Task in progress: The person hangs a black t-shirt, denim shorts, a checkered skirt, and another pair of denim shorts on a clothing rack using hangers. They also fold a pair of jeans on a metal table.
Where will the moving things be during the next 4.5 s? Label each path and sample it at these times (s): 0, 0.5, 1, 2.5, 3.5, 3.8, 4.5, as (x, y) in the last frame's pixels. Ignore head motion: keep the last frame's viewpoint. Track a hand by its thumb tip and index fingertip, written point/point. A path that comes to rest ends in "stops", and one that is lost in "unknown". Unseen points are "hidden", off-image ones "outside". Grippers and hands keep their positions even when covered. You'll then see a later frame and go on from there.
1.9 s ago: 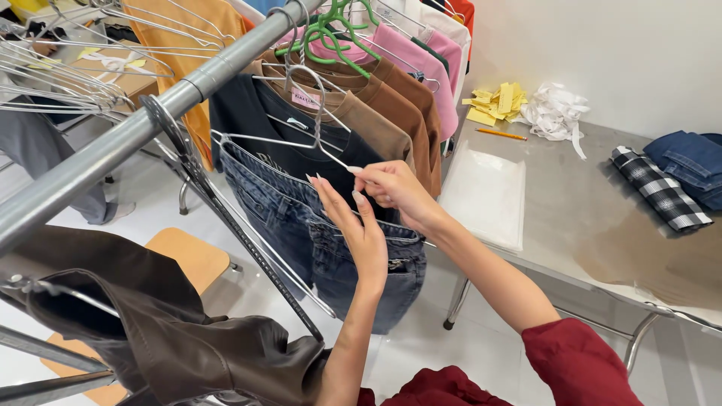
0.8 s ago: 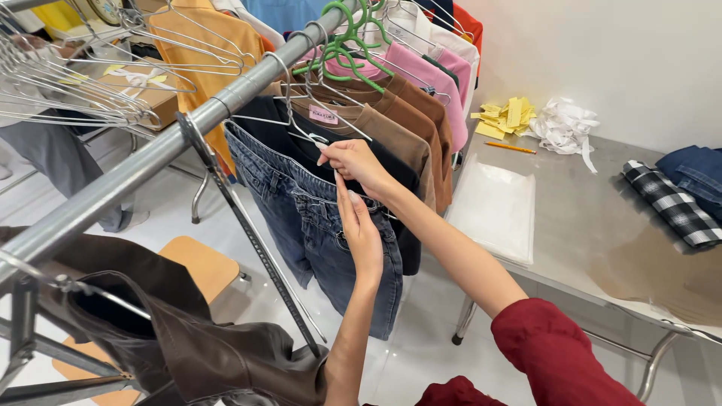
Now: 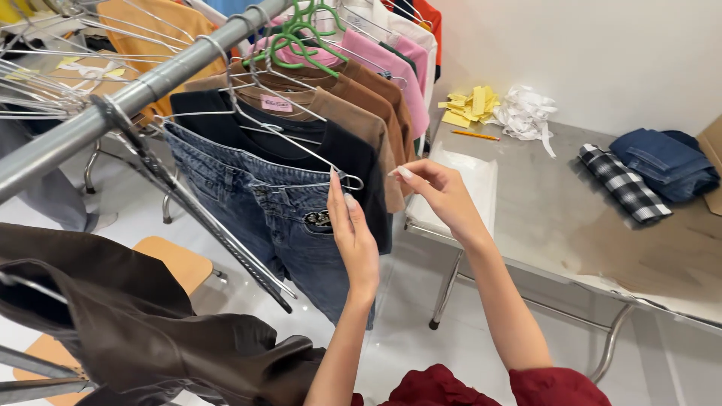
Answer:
faded denim shorts with pocket patch: (276, 220) (572, 193) stops
black and white checkered garment: (623, 184) (623, 184) (623, 184) (599, 182) (572, 218) (588, 225) (625, 227)
left hand: (350, 201)/(333, 173) (428, 222)/(436, 216) (571, 215)/(576, 221) (583, 183)/(573, 186) (562, 221)/(543, 197) (573, 235)/(566, 216) (577, 235)/(585, 222)
right hand: (398, 173)/(391, 171) (597, 245)/(584, 243) (695, 267)/(685, 263) (596, 182)/(593, 177) (575, 232)/(585, 219) (594, 246)/(594, 227) (588, 232)/(590, 220)

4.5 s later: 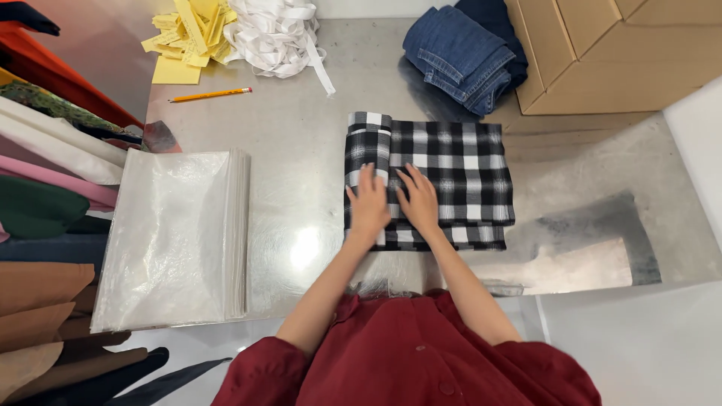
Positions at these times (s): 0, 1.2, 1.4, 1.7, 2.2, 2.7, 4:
black and white checkered garment: (426, 183) (447, 179) (438, 179) (433, 179) (462, 190) (456, 204) (390, 304)
left hand: (379, 207)/(383, 188) (322, 174)/(304, 162) (285, 164)/(278, 153) (315, 177)/(308, 152) (312, 181)/(318, 179) (355, 242)/(323, 218) outside/(261, 352)
right hand: (398, 188)/(397, 171) (466, 188)/(467, 176) (471, 185)/(473, 176) (393, 185)/(404, 166) (353, 167)/(356, 168) (343, 221)/(354, 209) outside/(330, 405)

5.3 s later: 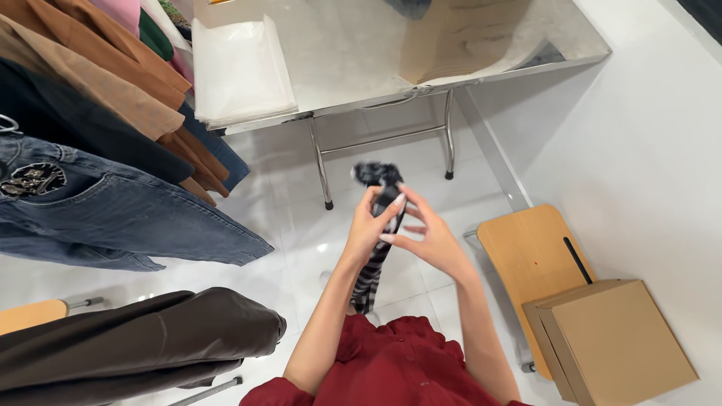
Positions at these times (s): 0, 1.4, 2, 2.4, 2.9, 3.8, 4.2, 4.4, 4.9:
black and white checkered garment: (378, 220) (114, 272) (66, 275) (138, 265) (313, 257) (423, 224) (427, 241) (419, 244) (414, 247)
black plastic hanger: hidden outside outside outside (312, 110) (538, 129) (573, 141) (549, 145) (479, 204)
left hand: (400, 199)/(393, 195) outside (2, 278)/(1, 284) (36, 243)/(44, 228) (295, 196)/(290, 200) (375, 172)/(383, 174) (394, 195)/(385, 187) (398, 201)/(386, 191) (386, 188)/(375, 182)
right hand: (383, 241)/(400, 188) (93, 197)/(82, 191) outside (118, 199)/(146, 213) (356, 163)/(339, 168) (541, 161)/(524, 170) (560, 171)/(542, 180) (542, 174)/(522, 187) (479, 215)/(481, 228)

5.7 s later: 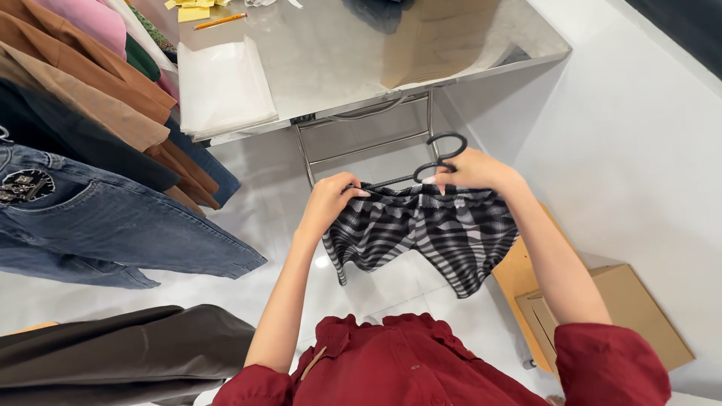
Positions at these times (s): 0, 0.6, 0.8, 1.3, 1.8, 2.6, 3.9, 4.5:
black and white checkered garment: (417, 231) (390, 222) (377, 217) (334, 211) (275, 214) (102, 219) (191, 276) (191, 276)
black plastic hanger: (429, 180) (400, 173) (374, 164) (277, 165) (89, 199) outside hidden hidden
left hand: (363, 190)/(357, 187) (335, 188)/(331, 186) (309, 192)/(311, 186) (141, 222)/(144, 214) (1, 238)/outside outside (297, 65)/(296, 60) outside
right hand: (433, 181)/(440, 191) (460, 205)/(449, 188) (436, 174)/(432, 168) (356, 155)/(359, 150) (179, 168)/(178, 161) outside (465, 46)/(461, 46) outside

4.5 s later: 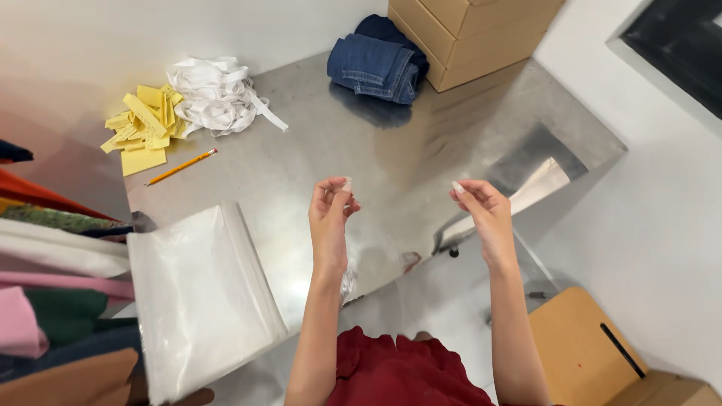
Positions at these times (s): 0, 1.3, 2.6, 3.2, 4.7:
blue jeans: (372, 68) (387, 99) (462, 298) (596, 368) (601, 373)
left hand: (348, 188)/(345, 184) (379, 140)/(380, 139) (445, 305)/(399, 318) (536, 328)/(486, 325) (579, 373)/(572, 333)
right hand: (456, 189)/(456, 185) (402, 139)/(410, 141) (486, 323)/(479, 311) (620, 375)/(638, 379) (664, 331)/(637, 312)

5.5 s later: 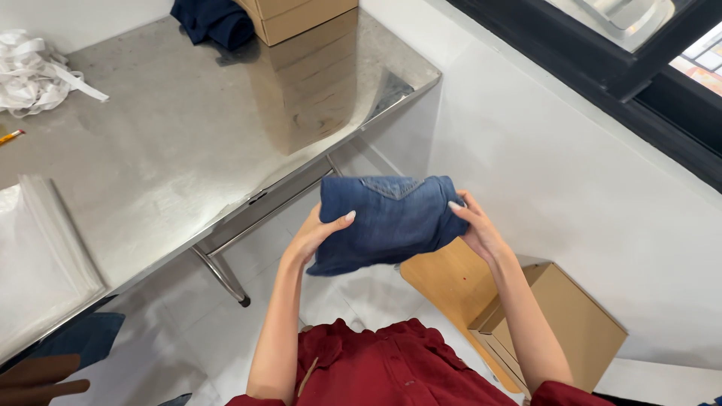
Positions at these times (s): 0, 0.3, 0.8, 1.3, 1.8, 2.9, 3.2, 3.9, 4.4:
blue jeans: (386, 220) (392, 222) (399, 222) (419, 221) (410, 225) (323, 235) (272, 299) outside outside
left hand: (362, 215)/(343, 189) (330, 180)/(347, 177) (362, 200)/(338, 197) (394, 220)/(393, 182) (392, 200)/(384, 184) (287, 226)/(286, 224) (118, 332)/(115, 330) outside outside
right hand: (452, 207)/(449, 197) (451, 208)/(459, 198) (453, 217)/(453, 203) (454, 214)/(459, 190) (440, 227)/(443, 203) (351, 208)/(357, 190) (341, 177)/(345, 178) (172, 378)/(178, 368) outside

